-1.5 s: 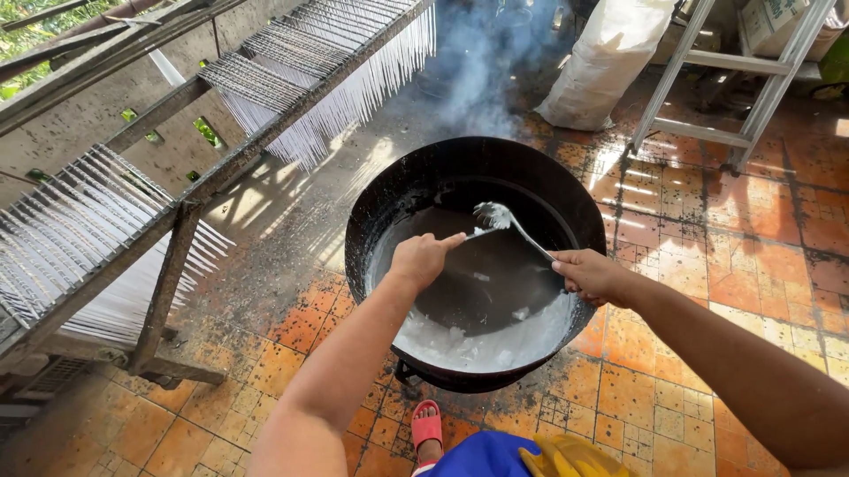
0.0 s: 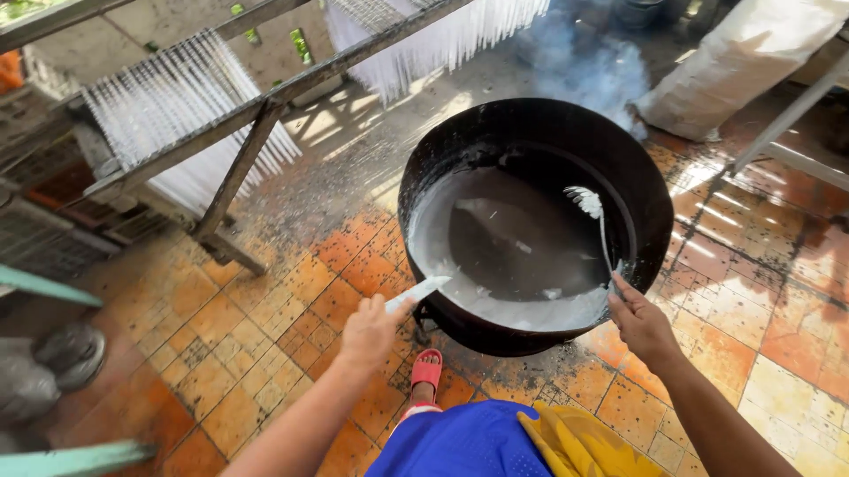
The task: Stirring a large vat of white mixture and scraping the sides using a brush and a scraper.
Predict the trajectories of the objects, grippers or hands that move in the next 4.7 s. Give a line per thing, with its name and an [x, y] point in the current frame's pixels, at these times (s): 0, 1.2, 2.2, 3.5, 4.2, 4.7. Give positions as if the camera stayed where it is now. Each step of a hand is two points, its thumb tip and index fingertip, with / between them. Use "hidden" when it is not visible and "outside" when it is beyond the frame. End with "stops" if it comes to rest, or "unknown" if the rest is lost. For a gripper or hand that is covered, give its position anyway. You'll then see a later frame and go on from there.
wax-coated pronged serving spoon: [602, 232] [565, 224] [438, 347] hidden hidden hidden
kitchen knife with dark blue handle: [414, 293] [474, 247] [396, 379] outside [26, 309] [16, 281]
left hand: [395, 314]/[411, 299] [449, 281]/[447, 278] [378, 431]/[385, 432] outside outside outside
right hand: [618, 297]/[618, 273] [572, 288]/[570, 258] [400, 412]/[392, 404] [142, 423]/[153, 423] [28, 315]/[33, 318] outside/[8, 293]

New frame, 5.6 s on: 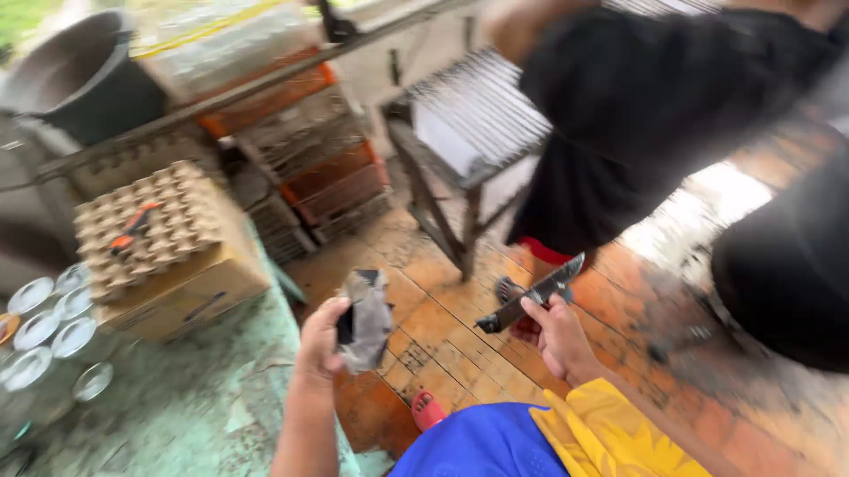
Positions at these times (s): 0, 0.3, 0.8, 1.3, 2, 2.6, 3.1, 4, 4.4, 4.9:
kitchen knife with dark blue handle: [533, 295] [699, 368] outside outside outside outside hidden hidden hidden hidden
grey and black rag: [363, 319] [636, 387] [815, 416] outside outside hidden hidden outside [839, 140] outside
left hand: [345, 302]/[346, 300] [617, 345]/[620, 355] [777, 365]/[781, 371] outside outside outside [820, 164]/[806, 171] outside/[847, 158] [840, 162]/[829, 170] outside
right hand: [520, 300]/[524, 299] [679, 370]/[684, 372] outside outside outside outside outside outside outside outside

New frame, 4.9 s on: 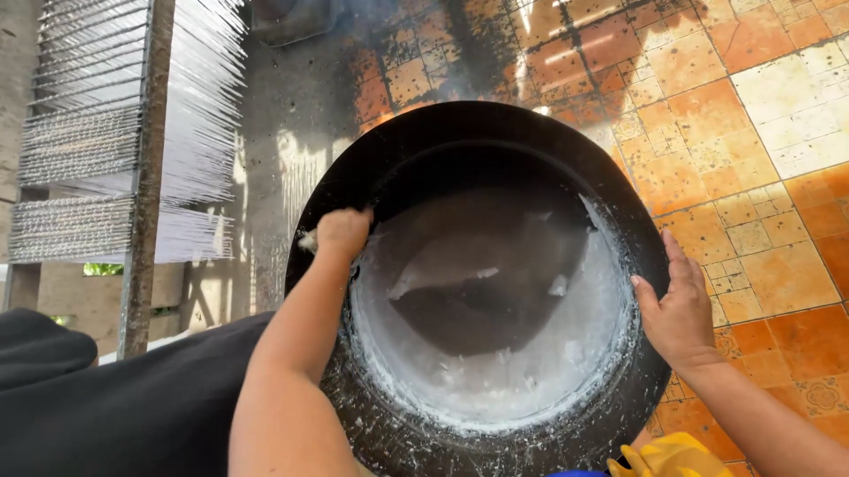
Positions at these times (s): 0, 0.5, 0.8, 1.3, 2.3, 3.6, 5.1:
kitchen knife with dark blue handle: hidden hidden hidden hidden hidden [596, 285] [599, 259]
grey and black rag: [308, 241] [271, 293] [286, 336] [301, 322] [316, 332] [541, 324] [608, 310]
left hand: [356, 228]/[367, 219] [316, 274]/[327, 254] [326, 315]/[331, 326] [336, 303]/[341, 308] [343, 306]/[346, 304] [589, 304]/[591, 292] [600, 278]/[593, 269]
right hand: [638, 279]/[669, 231] [642, 280]/[672, 233] [637, 280]/[668, 233] [640, 285]/[672, 240] [637, 283]/[672, 237] [680, 270]/[673, 250] [679, 267]/[670, 248]

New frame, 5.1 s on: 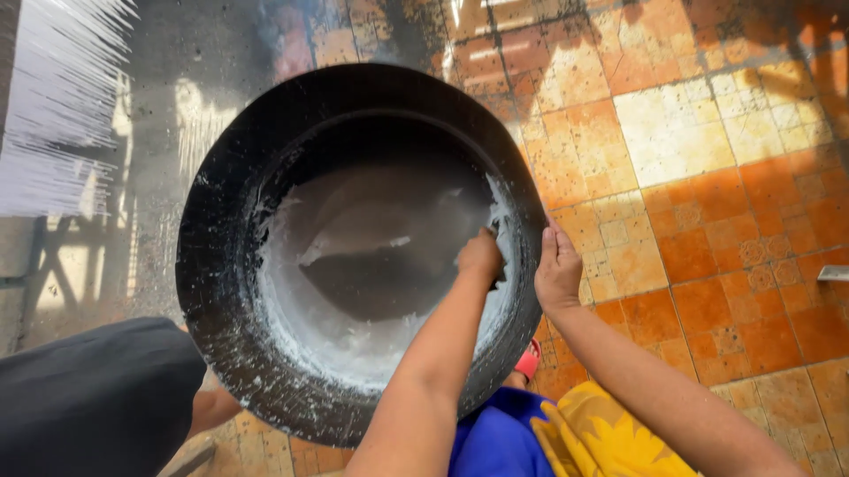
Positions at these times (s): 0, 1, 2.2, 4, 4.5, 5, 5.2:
kitchen knife with dark blue handle: [492, 231] [497, 221] [253, 301] [355, 353] [360, 344] [361, 360] [367, 363]
grey and black rag: [496, 276] [514, 278] [266, 337] [406, 378] stops
left hand: [492, 246]/[487, 240] [508, 252]/[500, 237] [245, 323]/[249, 313] [385, 382]/[362, 377] [389, 378]/[366, 372] [390, 387]/[369, 380] [389, 389]/[375, 377]
right hand: [549, 232]/[545, 218] [547, 232]/[545, 217] [548, 230]/[545, 215] outside unknown

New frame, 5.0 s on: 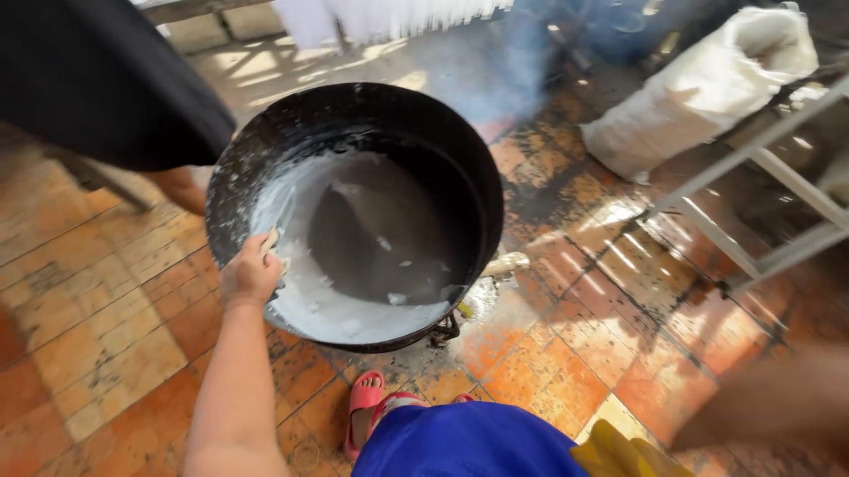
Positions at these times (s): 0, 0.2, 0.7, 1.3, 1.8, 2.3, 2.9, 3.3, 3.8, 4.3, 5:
grey and black rag: [279, 268] [276, 273] [313, 202] [317, 200] [321, 199] [311, 184] [318, 187] [303, 179] [280, 161] [254, 141] [296, 173]
left hand: [266, 255]/[265, 239] [264, 256]/[269, 246] [304, 185]/[305, 190] [313, 179]/[319, 187] [311, 185]/[312, 182] [311, 166]/[307, 175] [311, 168]/[315, 174] [303, 161]/[296, 167] [304, 157]/[310, 161] [292, 145]/[295, 151] [321, 170]/[324, 174]
right hand: [726, 342]/[658, 255] [485, 206]/[497, 171] [488, 207]/[506, 185] [495, 204]/[503, 186] stops

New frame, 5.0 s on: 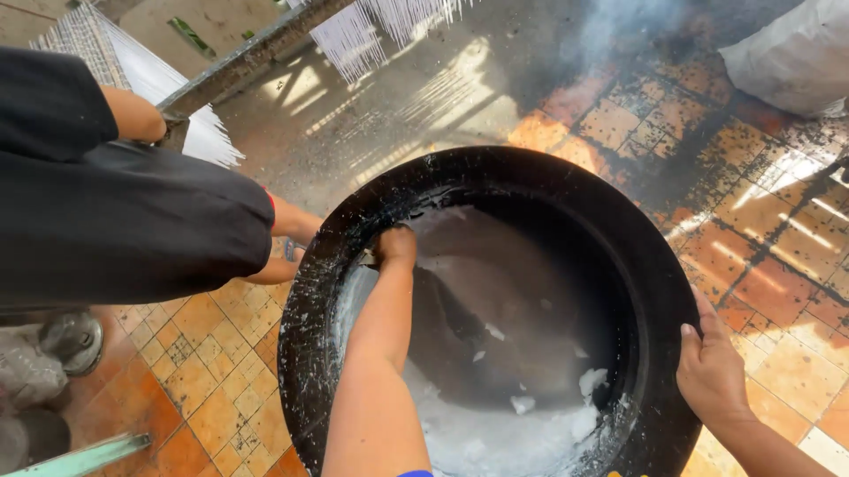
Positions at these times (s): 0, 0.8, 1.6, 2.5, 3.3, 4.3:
kitchen knife with dark blue handle: hidden hidden [380, 250] [384, 265] hidden [388, 269]
grey and black rag: [373, 256] [359, 264] [388, 288] [387, 310] [404, 278] [396, 306]
left hand: [400, 244]/[404, 246] [389, 252]/[397, 256] [371, 272]/[377, 263] [369, 281]/[367, 280] [384, 261]/[389, 268] [378, 285]/[384, 293]

